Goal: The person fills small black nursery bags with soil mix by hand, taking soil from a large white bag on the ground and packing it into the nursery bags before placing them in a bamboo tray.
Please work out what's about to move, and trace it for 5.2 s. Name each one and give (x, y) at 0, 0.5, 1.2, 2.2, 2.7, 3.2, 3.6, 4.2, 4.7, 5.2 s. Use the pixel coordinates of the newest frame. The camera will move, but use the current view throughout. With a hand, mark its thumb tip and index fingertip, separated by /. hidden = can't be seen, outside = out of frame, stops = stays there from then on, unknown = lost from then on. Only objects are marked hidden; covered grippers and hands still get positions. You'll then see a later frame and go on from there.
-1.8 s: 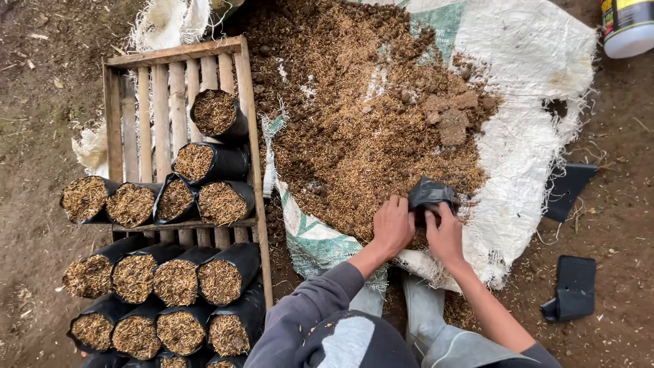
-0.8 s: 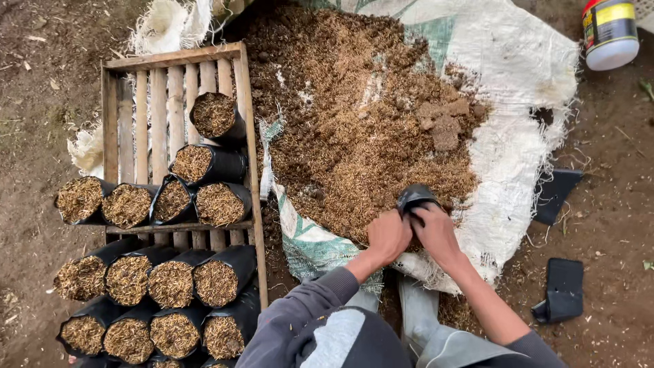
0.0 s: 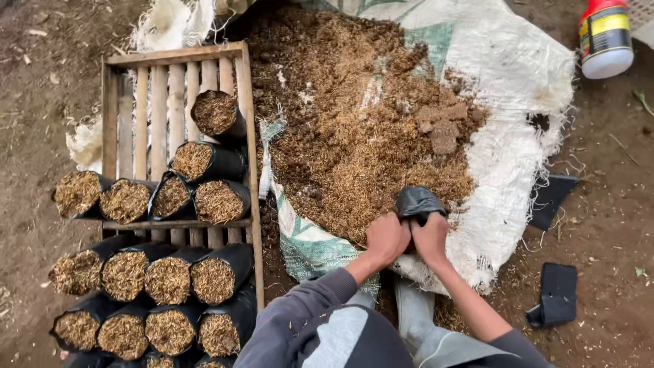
black plastic nursery bag: (419, 203) (420, 202) (417, 207) (415, 205) (389, 182) (387, 171) (400, 198) (403, 199) (380, 175) (358, 158)
left hand: (405, 224)/(395, 225) (403, 224)/(399, 224) (400, 233)/(398, 235) (402, 229)/(398, 232) (372, 173)/(371, 177) (368, 176)/(372, 184) (387, 207)/(390, 217) (389, 207)/(385, 213) (368, 177)/(375, 183) (341, 161)/(348, 158)
right hand: (410, 218)/(418, 221) (406, 219)/(409, 222) (406, 223)/(407, 224) (409, 225)/(412, 228) (420, 193)/(413, 188) (384, 231)/(385, 213) (438, 212)/(435, 214) (425, 197)/(432, 185) (413, 193)/(408, 189) (418, 193)/(419, 185)

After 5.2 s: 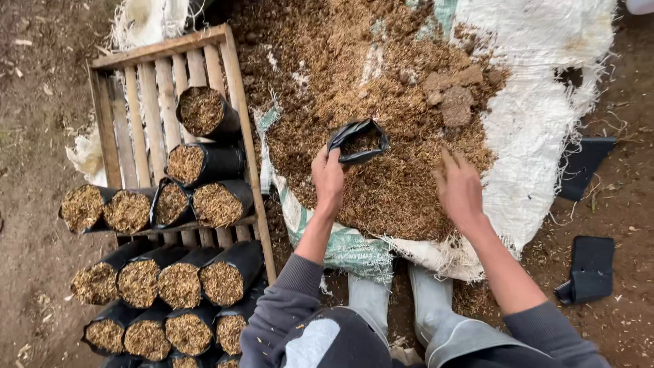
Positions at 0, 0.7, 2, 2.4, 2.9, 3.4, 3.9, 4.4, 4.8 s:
black plastic nursery bag: (359, 142) (405, 179) (410, 179) (409, 180) (403, 181) (408, 182) (394, 179) (393, 179) (389, 171)
left hand: (340, 148)/(348, 143) (386, 181)/(388, 188) (398, 187)/(393, 179) (390, 175)/(392, 166) (396, 199)/(396, 216) (397, 212)/(394, 216) (395, 206)/(391, 214) (388, 210)/(391, 218) (378, 194)/(378, 200)
right hand: (430, 173)/(430, 163) (409, 211)/(416, 208) (428, 187)/(433, 188) (430, 175)/(424, 166) (403, 199)/(403, 197) (409, 193)/(411, 201) (410, 198)/(409, 190) (397, 197)/(396, 197) (394, 185)/(394, 187)

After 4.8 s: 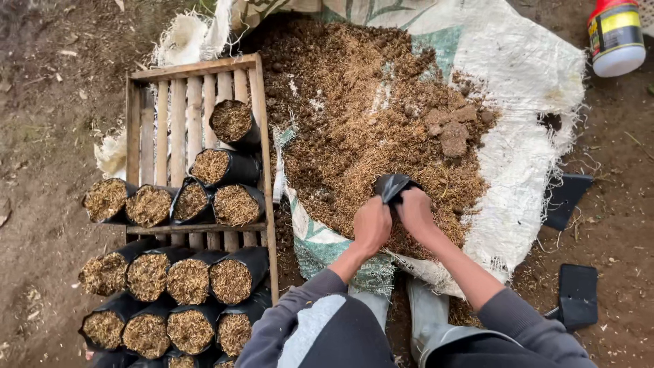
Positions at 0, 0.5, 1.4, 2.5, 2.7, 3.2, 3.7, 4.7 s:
black plastic nursery bag: (394, 189) (391, 198) (392, 193) (395, 197) (399, 193) (400, 192) (404, 197) (394, 168)
left hand: (385, 208)/(384, 214) (393, 218)/(395, 230) (389, 210)/(387, 222) (393, 221)/(389, 226) (395, 217)/(389, 219) (394, 215)/(394, 224) (396, 205)/(387, 201) (373, 171)/(380, 169)
right hand: (397, 204)/(397, 206) (398, 214)/(398, 211) (390, 213)/(396, 209) (398, 216)/(400, 219) (397, 207)/(398, 214) (401, 212)/(400, 214) (395, 208)/(397, 206) (377, 235)/(389, 206)

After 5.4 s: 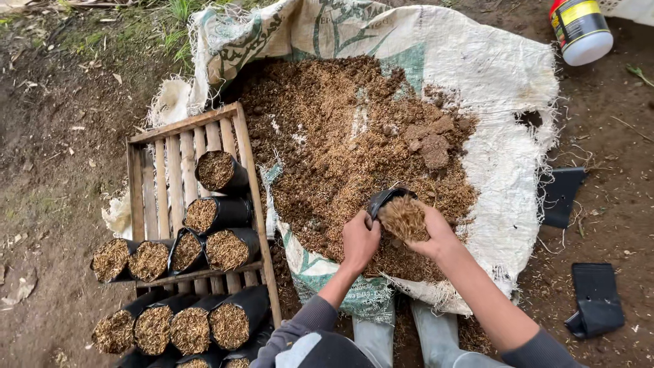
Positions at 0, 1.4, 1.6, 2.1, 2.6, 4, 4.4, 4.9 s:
black plastic nursery bag: (389, 204) (386, 214) (386, 215) (383, 215) (320, 186) (385, 214) (386, 216) (380, 212)
left hand: (379, 226)/(374, 232) (372, 227)/(375, 236) (371, 236)/(371, 244) (365, 222)/(371, 225) (305, 202)/(308, 191) (369, 217)/(367, 222) (376, 223)/(368, 223) (377, 232)/(382, 246)
right hand: (412, 202)/(399, 208) (384, 234)/(384, 230) (386, 236)/(387, 239) (393, 225)/(389, 220) (346, 258)/(344, 226) (400, 215)/(405, 209) (405, 228)/(412, 210) (384, 235)/(381, 225)

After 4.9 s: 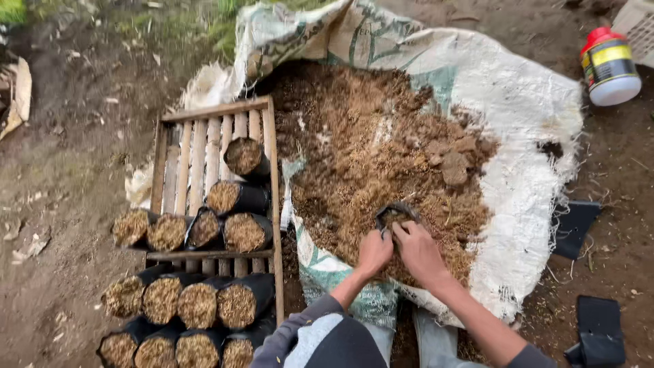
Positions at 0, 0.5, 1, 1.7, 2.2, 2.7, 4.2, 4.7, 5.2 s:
left hand: (392, 237)/(393, 251) (391, 243)/(387, 254) (393, 236)/(386, 237) (388, 239)/(387, 253) (379, 245)/(376, 259) (381, 240)/(378, 253) (389, 227)/(390, 239) stops
right hand: (396, 241)/(394, 232) (398, 244)/(399, 243) (405, 223)/(406, 212) (390, 241)/(393, 234) (387, 246)/(385, 243) (394, 276)/(407, 244) (424, 218)/(421, 217) (405, 227)/(403, 219) (406, 215)/(407, 213)

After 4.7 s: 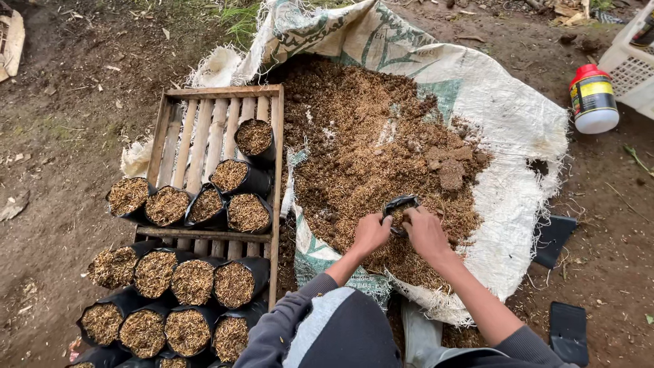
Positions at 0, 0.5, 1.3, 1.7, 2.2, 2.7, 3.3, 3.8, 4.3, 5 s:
black plastic nursery bag: (401, 213) (401, 214) (403, 216) (405, 215) (401, 214) (402, 214) (402, 218) (406, 217) (384, 191) (400, 208)
left hand: (392, 223)/(391, 234) (394, 222)/(390, 235) (389, 220)/(386, 232) (391, 219)/(388, 232) (392, 222)/(387, 234) (391, 224)/(388, 234) (357, 146)/(357, 139) (392, 220)/(383, 227) (365, 197)/(370, 202) (379, 215)/(385, 219)
right hand: (404, 224)/(403, 217) (409, 212)/(409, 211) (417, 223)/(418, 226) (376, 262)/(403, 242) (423, 216)/(418, 222) (421, 199)/(413, 200) (412, 216)/(408, 208) (479, 226)/(489, 212) (418, 191)/(419, 181) (403, 261)/(404, 248)

